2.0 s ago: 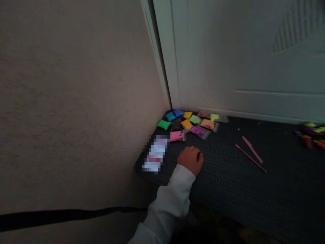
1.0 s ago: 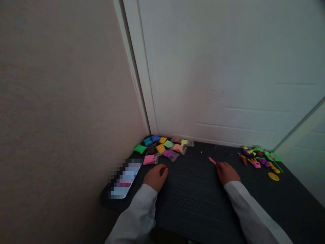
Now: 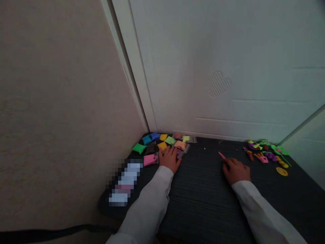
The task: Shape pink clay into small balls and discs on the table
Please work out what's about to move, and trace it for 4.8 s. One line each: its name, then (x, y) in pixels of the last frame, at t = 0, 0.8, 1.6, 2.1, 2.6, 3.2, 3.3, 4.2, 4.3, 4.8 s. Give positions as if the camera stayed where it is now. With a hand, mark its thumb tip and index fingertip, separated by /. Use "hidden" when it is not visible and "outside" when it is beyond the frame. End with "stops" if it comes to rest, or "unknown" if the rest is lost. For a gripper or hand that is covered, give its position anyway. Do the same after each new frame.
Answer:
bag of black clay: (151, 148) (151, 148) (151, 148) (151, 148) (157, 145) (165, 140) (169, 143) (156, 146) (157, 145) (152, 148)
pink plastic clay knife: (223, 157) (231, 162) stops
left hand: (180, 158)/(177, 149) (171, 159)/(174, 147) (164, 160)/(161, 146) (163, 159)/(161, 145) (159, 151)/(157, 144) (165, 144)/(162, 138) (168, 146)/(166, 139) (156, 149)/(154, 142) (157, 150)/(154, 142) (168, 162)/(164, 155)
right hand: (225, 164)/(224, 160) (206, 164)/(204, 161) stops

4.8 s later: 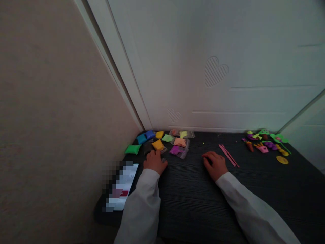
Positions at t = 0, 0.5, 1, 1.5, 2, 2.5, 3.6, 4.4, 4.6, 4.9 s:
bag of pink clay: hidden hidden (196, 164) (201, 155) (203, 149) (207, 152) (199, 154) (203, 157) (203, 159) (203, 162)
left hand: (166, 161)/(161, 154) (183, 163)/(185, 151) (189, 148)/(193, 141) (199, 155)/(200, 153) (196, 151)/(191, 144) (203, 158)/(202, 158) (198, 159)/(197, 156) (204, 165)/(201, 151) (204, 165)/(202, 155) (204, 165)/(203, 160)
right hand: (205, 159)/(202, 157) (205, 159)/(203, 157) (199, 166)/(197, 160) (208, 156)/(205, 156) (207, 157)/(208, 159) (203, 162)/(206, 165) (205, 158)/(205, 158) (209, 157)/(207, 155) (207, 160)/(204, 156) (205, 162)/(203, 157)

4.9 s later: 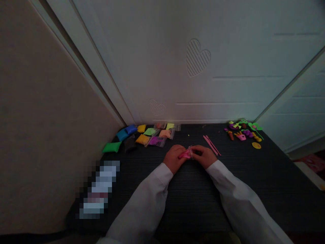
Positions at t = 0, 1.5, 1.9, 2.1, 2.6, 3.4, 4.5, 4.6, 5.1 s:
small lump of pink clay: hidden (206, 139) (199, 145) (197, 147) (197, 147) (198, 145) hidden hidden (215, 138)
left hand: (189, 158)/(188, 152) (185, 154)/(184, 148) (186, 154)/(184, 147) (186, 155)/(185, 149) (188, 157)/(188, 152) (186, 154)/(184, 148) (188, 158)/(189, 153) (189, 158)/(190, 153) (183, 153)/(182, 148)
right hand: (190, 154)/(188, 150) (210, 138)/(207, 139) (200, 143)/(203, 146) (196, 149)/(195, 145) (190, 155)/(188, 155) (198, 145)/(197, 145) (191, 160)/(189, 160) (191, 160)/(191, 160) (219, 135)/(215, 138)

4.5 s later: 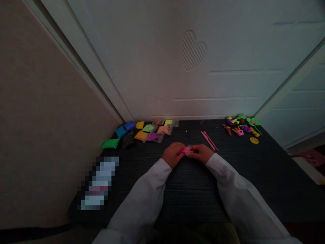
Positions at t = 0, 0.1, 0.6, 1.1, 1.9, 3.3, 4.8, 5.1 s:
bag of pink clay: (186, 151) (186, 151) (180, 146) (182, 149) (177, 141) (180, 146) (182, 149) (182, 148)
small lump of pink clay: hidden hidden (212, 134) (193, 149) (206, 138) hidden hidden hidden
left hand: (185, 153)/(186, 149) (186, 154)/(187, 148) (180, 149)/(179, 144) (183, 151)/(183, 147) (179, 145)/(176, 140) (185, 151)/(183, 140) (187, 155)/(188, 152) (186, 153)/(187, 152)
right hand: (188, 156)/(187, 155) (188, 155)/(188, 156) (215, 130)/(212, 133) (188, 151)/(186, 149) (206, 133)/(202, 132) (192, 147)/(190, 143) (190, 149)/(189, 148) (193, 144)/(190, 145)

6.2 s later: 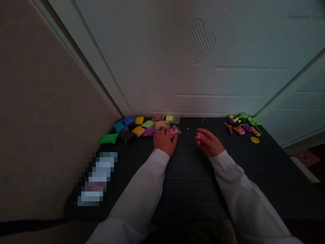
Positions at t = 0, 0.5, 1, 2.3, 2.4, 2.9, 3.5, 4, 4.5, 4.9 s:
bag of pink clay: (174, 132) (175, 132) (181, 140) (187, 144) (188, 145) (189, 146) (189, 145) (188, 143) (184, 137) (171, 132)
small lump of pink clay: (199, 136) (194, 141) hidden hidden hidden hidden hidden hidden hidden (194, 142)
left hand: (177, 136)/(170, 127) (175, 137)/(174, 130) (182, 145)/(180, 135) (185, 140)/(186, 139) (185, 141)/(186, 140) (188, 144)/(189, 144) (188, 144)/(187, 143) (183, 140)/(183, 140) (182, 140)/(181, 135) (171, 133)/(164, 129)
right hand: (201, 135)/(198, 131) (196, 139)/(197, 137) (195, 140)/(192, 139) (194, 141)/(193, 141) (195, 141)/(193, 142) (191, 144)/(190, 144) (191, 144)/(191, 143) (194, 141)/(193, 140) (197, 137)/(195, 134) (198, 135)/(197, 134)

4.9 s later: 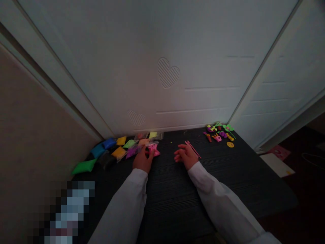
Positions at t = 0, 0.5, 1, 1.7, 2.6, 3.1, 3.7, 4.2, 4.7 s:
small lump of pink clay: (177, 157) (175, 156) (174, 157) (179, 150) (176, 152) (172, 157) (167, 155) (164, 155) (165, 157)
left hand: (154, 151)/(148, 147) (148, 149)/(145, 147) (152, 151)/(151, 149) (155, 152)/(155, 149) (159, 153)/(160, 149) (169, 157)/(173, 154) (166, 157)/(168, 153) (165, 155)/(164, 153) (162, 154)/(163, 152)
right hand: (180, 149)/(179, 148) (177, 153)/(173, 150) (175, 154)/(173, 153) (179, 150)/(177, 152) (177, 151)/(173, 149) (173, 159)/(172, 151) (172, 162)/(167, 154) (170, 164)/(165, 154) (172, 161)/(168, 152)

